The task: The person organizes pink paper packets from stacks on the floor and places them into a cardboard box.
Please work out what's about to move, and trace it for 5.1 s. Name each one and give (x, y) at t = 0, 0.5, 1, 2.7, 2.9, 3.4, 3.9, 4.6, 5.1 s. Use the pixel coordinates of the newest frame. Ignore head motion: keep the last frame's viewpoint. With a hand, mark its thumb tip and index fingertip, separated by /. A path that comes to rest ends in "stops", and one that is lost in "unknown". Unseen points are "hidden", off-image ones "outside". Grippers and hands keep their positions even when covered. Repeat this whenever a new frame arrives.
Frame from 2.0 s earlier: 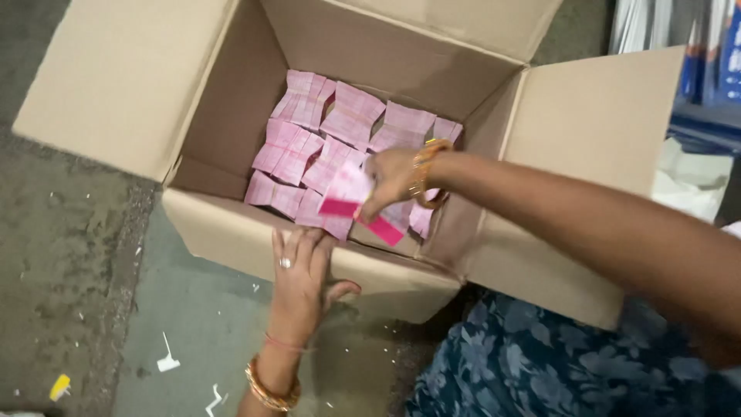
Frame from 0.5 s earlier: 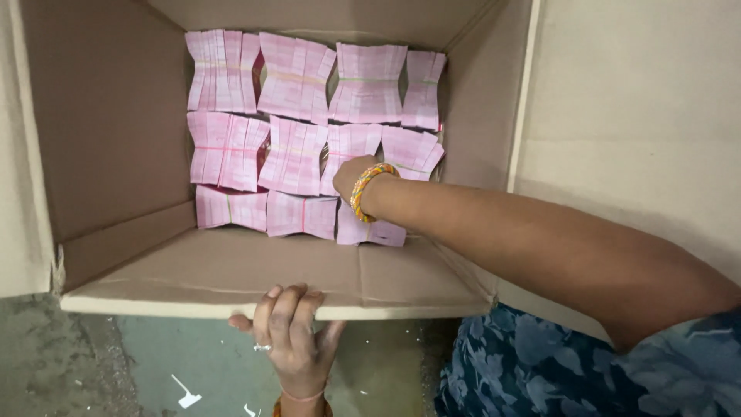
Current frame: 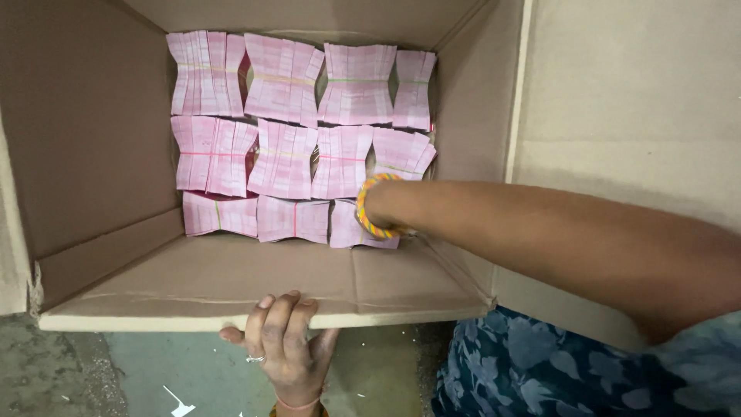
left hand: (340, 317)/(312, 303) (338, 316)/(312, 300) (341, 310)/(312, 296) (540, 163)/(603, 114) (651, 265)/(735, 212) (702, 284)/outside (733, 312)/outside outside outside
right hand: (398, 226)/(387, 215) (425, 246)/(419, 229) (441, 221)/(441, 209) outside outside outside outside outside outside

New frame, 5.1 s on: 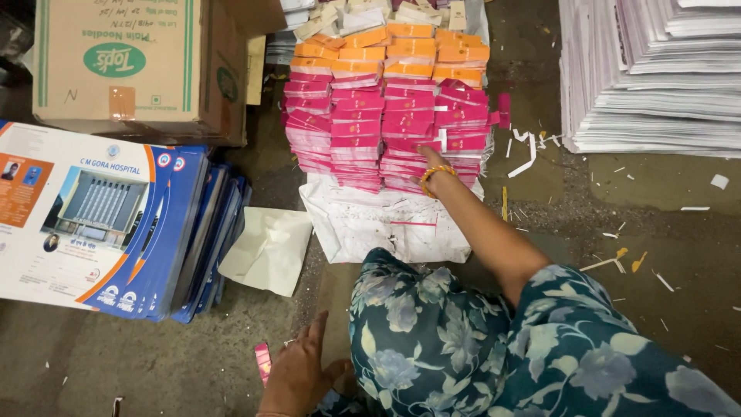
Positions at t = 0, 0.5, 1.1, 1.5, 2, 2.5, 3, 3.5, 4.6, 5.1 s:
stack of pink paper packets: (406, 156) (362, 230) (340, 276) (338, 277) (332, 277) (334, 276) (331, 278) (347, 285) (349, 294) (354, 293)
left hand: (346, 366)/(319, 306) (333, 261)/(326, 258) (342, 300)/(326, 280) (349, 298)/(310, 276) (351, 290)/(307, 272) (354, 287)/(309, 270) (355, 287)/(311, 268) (358, 296)/(328, 280) (363, 304)/(329, 288) (366, 308)/(335, 288)
right hand: (418, 145)/(427, 153) (371, 214)/(366, 216) (351, 286)/(327, 256) (358, 282)/(333, 247) (360, 277)/(328, 252) (347, 276)/(334, 236) (337, 287)/(319, 254) (403, 211)/(402, 195) (431, 169)/(443, 188) (428, 180)/(440, 183)

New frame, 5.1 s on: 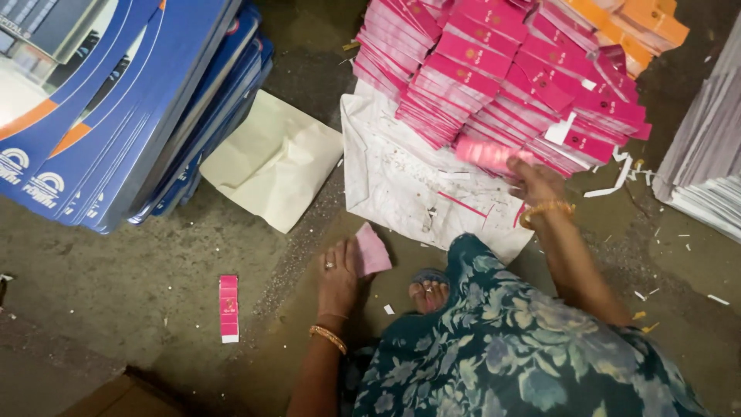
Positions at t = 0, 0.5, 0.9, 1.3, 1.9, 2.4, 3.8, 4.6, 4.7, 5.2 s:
stack of pink paper packets: (368, 251) (373, 261) (373, 263) (364, 270) (356, 255) (354, 254) (350, 254) (349, 256) (349, 253) (356, 253)
second stack of pink paper packets: (491, 155) (384, 203) (377, 206) (332, 237) (335, 222) (333, 224) (326, 226) hidden hidden hidden
left hand: (376, 272)/(347, 237) (375, 282)/(356, 245) (377, 283)/(356, 247) (377, 286)/(350, 252) (379, 287)/(338, 231) (380, 281)/(343, 231) (374, 280)/(329, 243) (370, 292)/(333, 226) (371, 282)/(332, 222) (369, 285)/(330, 226)
right hand: (512, 162)/(515, 167) (387, 220)/(370, 177) (386, 222)/(379, 192) (351, 249)/(324, 219) (356, 246)/(357, 195) (352, 259)/(346, 214) (341, 217)/(331, 204) (347, 243)/(334, 217) (346, 238)/(333, 217) (388, 300)/(392, 226)

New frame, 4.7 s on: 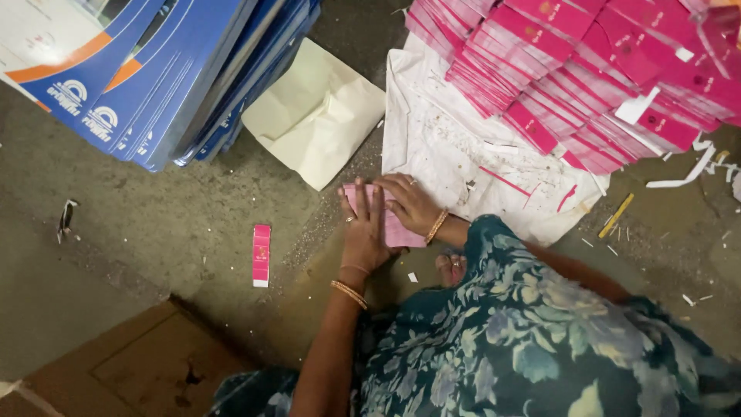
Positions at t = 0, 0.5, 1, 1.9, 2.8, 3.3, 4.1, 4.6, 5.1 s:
thin stack of magenta packets: hidden hidden hidden hidden hidden (371, 183) (374, 163) (428, 146) (428, 146)
left hand: (407, 248)/(375, 184) (404, 250)/(372, 187) (403, 246)/(370, 182) (397, 244)/(368, 179) (398, 245)/(371, 184) (407, 245)/(373, 184) (391, 236)/(372, 190) (400, 239)/(370, 187) (408, 250)/(373, 191)
right hand: (386, 201)/(376, 178) (421, 268)/(436, 194) (406, 250)/(414, 175) (404, 246)/(397, 187) (406, 168)/(394, 143) (390, 177)/(388, 171) (385, 174)/(395, 168) (403, 211)/(415, 164) (400, 234)/(395, 191)

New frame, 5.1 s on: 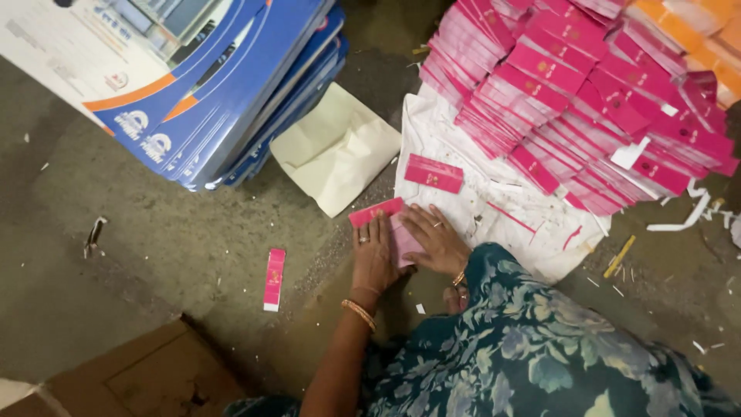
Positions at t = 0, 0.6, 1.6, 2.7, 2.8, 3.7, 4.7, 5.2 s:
stack of pink paper packets: (394, 234) (397, 235) (400, 234) (403, 233) (403, 233) (383, 223) (358, 250) (385, 390)
cream paper envelope: (336, 148) (336, 148) (336, 148) (364, 164) (360, 164) (337, 182) stops
left hand: (414, 269)/(382, 212) (406, 262)/(378, 206) (415, 257)/(376, 211) (415, 255)/(379, 211) (415, 256)/(379, 211) (406, 239)/(352, 215) (322, 389)/(345, 332) outside/(383, 359)
right hand: (406, 253)/(403, 212) (387, 204)/(377, 193) (392, 197)/(380, 169) (379, 168)/(379, 163) (374, 168)/(374, 164) (336, 142)/(330, 132) (360, 153)/(363, 153) unknown

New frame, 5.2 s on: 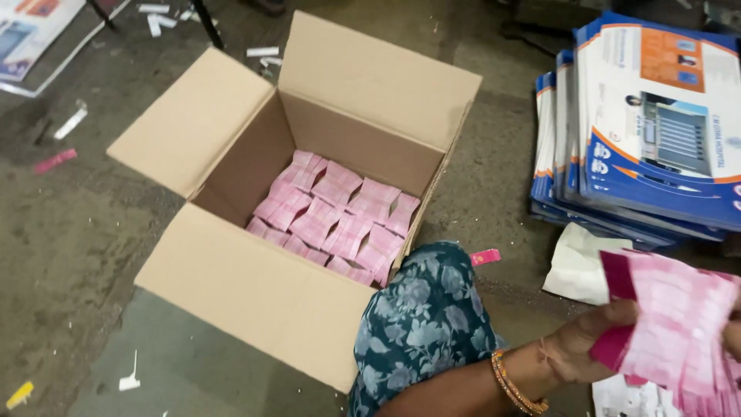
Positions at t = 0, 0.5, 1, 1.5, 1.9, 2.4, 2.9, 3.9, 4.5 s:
stack of pink paper packets: (668, 319) (698, 371) (624, 338) (557, 272) (599, 292) (588, 297) (587, 274) (672, 344) (677, 295)
thin rubber band: hidden hidden hidden hidden hidden hidden (689, 320) (666, 316) (658, 288)
left hand: (625, 311)/(663, 315) (693, 409)/(682, 338) (642, 342)/(632, 315) (543, 268)/(558, 250) (581, 288)/(603, 284) (598, 290)/(593, 284) (627, 297)/(560, 244) (664, 386)/(651, 293) (650, 341)/(639, 276)

